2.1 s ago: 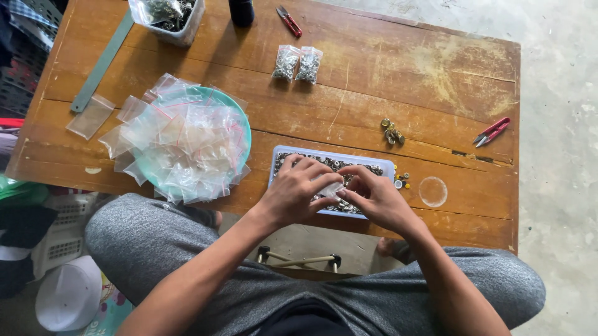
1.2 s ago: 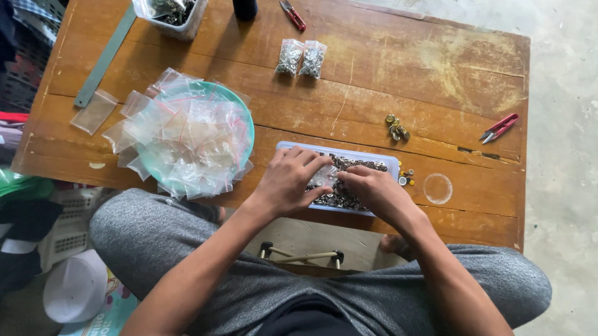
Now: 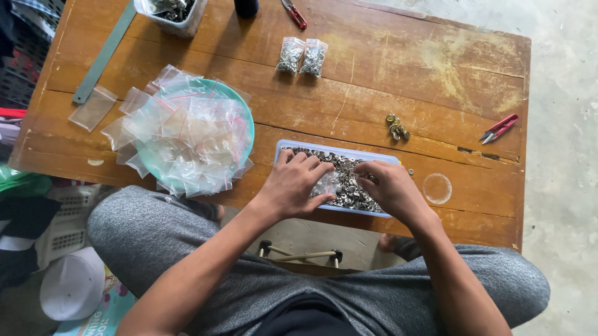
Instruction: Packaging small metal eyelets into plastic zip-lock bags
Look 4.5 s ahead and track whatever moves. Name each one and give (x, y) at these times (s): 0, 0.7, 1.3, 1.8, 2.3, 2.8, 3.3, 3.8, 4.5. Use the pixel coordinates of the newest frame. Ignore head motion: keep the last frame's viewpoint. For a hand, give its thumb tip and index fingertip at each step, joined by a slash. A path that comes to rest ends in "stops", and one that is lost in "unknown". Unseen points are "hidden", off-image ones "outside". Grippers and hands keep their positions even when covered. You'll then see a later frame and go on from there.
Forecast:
small clear zip-lock bag: (325, 184) (330, 186) (331, 185) (330, 180) (325, 162) (325, 161) (332, 178) (331, 180) (320, 159)
left hand: (330, 197)/(331, 168) (334, 198)/(333, 171) (334, 198)/(337, 169) (344, 192)/(338, 167) (338, 171)/(333, 148) (336, 173)/(334, 142) (338, 187)/(339, 160) (336, 190)/(336, 163) (331, 166)/(331, 148)
right hand: (359, 183)/(352, 173) (350, 187)/(345, 174) (350, 182)/(346, 172) (368, 174)/(357, 169) (337, 191)/(335, 163) (347, 186)/(343, 179) (352, 183)/(348, 171) (353, 183)/(347, 169) (358, 182)/(350, 170)

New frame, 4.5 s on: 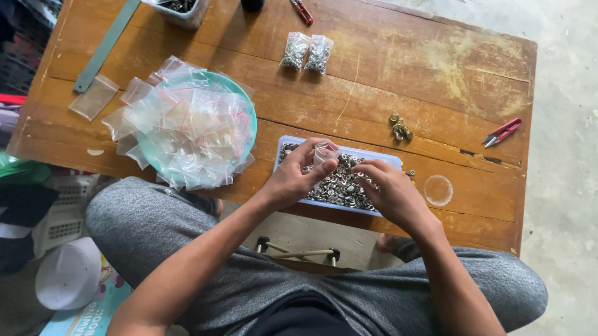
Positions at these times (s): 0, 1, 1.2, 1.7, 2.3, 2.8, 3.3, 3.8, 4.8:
small clear zip-lock bag: (323, 157) (333, 178) (331, 175) (334, 185) (332, 181) (334, 183) (333, 182) (334, 184) (335, 188)
left hand: (334, 164)/(335, 146) (338, 190)/(342, 161) (336, 188)/(338, 159) (341, 198)/(340, 170) (341, 193)/(340, 167) (341, 194)/(342, 168) (340, 193)/(342, 167) (342, 194)/(343, 169) (348, 201)/(349, 175)
right hand: (361, 181)/(353, 169) (359, 176)/(352, 157) (359, 182)/(354, 173) (352, 176)/(353, 170) (352, 180)/(345, 173) (351, 180)/(350, 176) (351, 180)/(346, 179) (350, 179)/(351, 179) (360, 183)/(352, 183)

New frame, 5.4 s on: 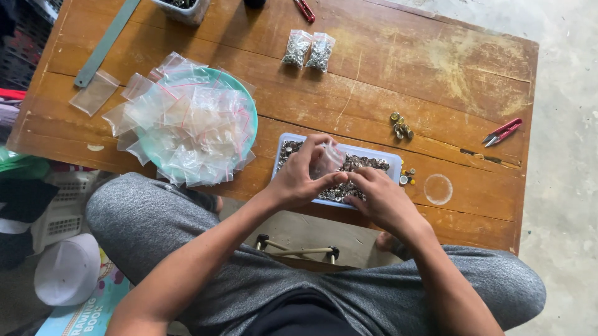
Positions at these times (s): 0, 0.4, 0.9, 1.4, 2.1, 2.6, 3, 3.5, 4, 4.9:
small clear zip-lock bag: (328, 161) (346, 156) (346, 155) (342, 157) (333, 180) (335, 181) (336, 184) (337, 180) (334, 192) (332, 204)
left hand: (348, 178)/(338, 142) (341, 179)/(340, 153) (343, 182)/(343, 154) (345, 177)/(342, 145) (343, 192)/(341, 166) (343, 194)/(343, 168) (345, 197)/(347, 173) (350, 201)/(346, 167) (342, 191)/(353, 174) (342, 183)/(344, 186)
right hand: (350, 197)/(346, 175) (356, 181)/(360, 176) (346, 185)/(354, 177) (363, 182)/(360, 177) (366, 170)/(361, 166) (355, 184)/(353, 172) (352, 184)/(352, 178) (362, 183)/(361, 174) (352, 185)/(353, 173) (356, 186)/(348, 175)

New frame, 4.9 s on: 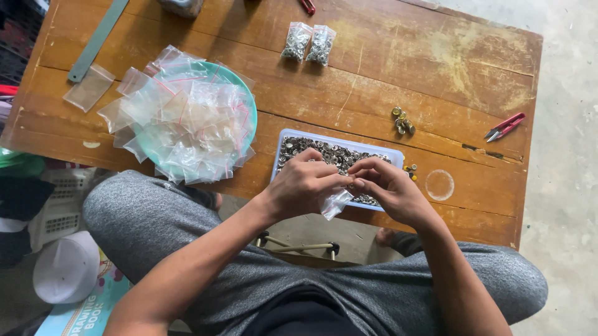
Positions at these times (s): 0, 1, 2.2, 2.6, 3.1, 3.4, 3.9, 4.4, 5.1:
small clear zip-lock bag: (335, 202) (333, 175) (347, 171) (350, 173) (342, 175) (343, 177) (340, 178) (336, 154) (323, 135)
left hand: (344, 181)/(346, 183) (348, 195)/(344, 162) (342, 194)/(343, 173) (347, 193)/(347, 183) (357, 197)/(356, 157) (360, 195)/(357, 165) (351, 198)/(352, 164) (345, 164)/(349, 146) (328, 142)/(333, 125)
right hand: (358, 184)/(351, 172) (362, 175)/(361, 163) (370, 176)/(367, 171) (372, 173)/(369, 173) (351, 179)/(356, 180) (348, 187)/(355, 181) (359, 187)/(352, 182) (376, 160)/(368, 149) (348, 186)/(341, 183)

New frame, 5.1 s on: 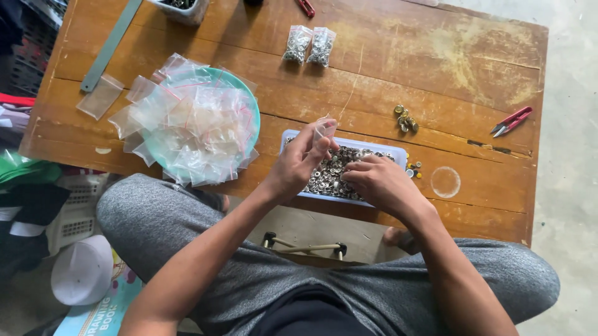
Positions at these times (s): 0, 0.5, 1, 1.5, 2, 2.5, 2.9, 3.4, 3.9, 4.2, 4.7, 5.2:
small clear zip-lock bag: (323, 133) (316, 129) (323, 141) (338, 163) (341, 176) (339, 179) (340, 176) (337, 160) (339, 160) (339, 161) (340, 166) (341, 179)
left hand: (328, 140)/(334, 124) (322, 136)/(327, 114) (329, 146)/(334, 126) (347, 178)/(352, 154) (349, 186)/(355, 171) (346, 190)/(344, 167) (348, 187)/(344, 164) (348, 168)/(349, 151) (348, 171)/(350, 153) (348, 172)/(350, 155) (350, 176)/(351, 158) (350, 191)/(347, 167)
right hand: (352, 185)/(344, 182) (319, 180)/(305, 169) (356, 180)/(352, 178) (367, 178)/(364, 173) (370, 178)/(364, 179) (378, 168)/(364, 151) (361, 174)/(358, 158) (341, 182)/(337, 167) (364, 171)/(356, 166) (370, 169)/(364, 162) (372, 167)/(367, 161) (381, 166)/(370, 154)

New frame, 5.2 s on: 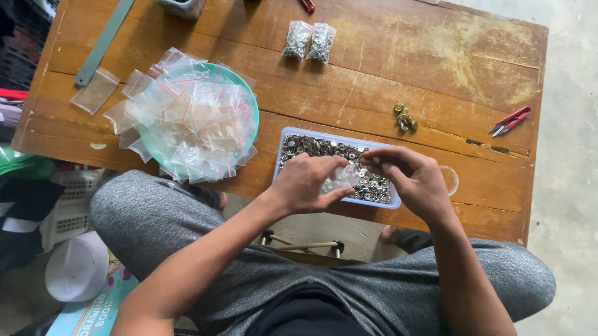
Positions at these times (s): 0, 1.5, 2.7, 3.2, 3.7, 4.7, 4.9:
small clear zip-lock bag: (340, 177) (336, 162) (340, 176) (342, 178) (343, 174) stops
left hand: (349, 189)/(346, 165) (350, 173)/(348, 153) (350, 184)/(346, 161) (352, 189)/(349, 165) (352, 184)/(350, 163) stops
right hand: (380, 165)/(369, 153) (350, 183)/(348, 161) (365, 169)/(361, 160) (362, 171)/(351, 163) (367, 172)/(364, 157) (367, 170)/(362, 163) (365, 163)/(365, 161)

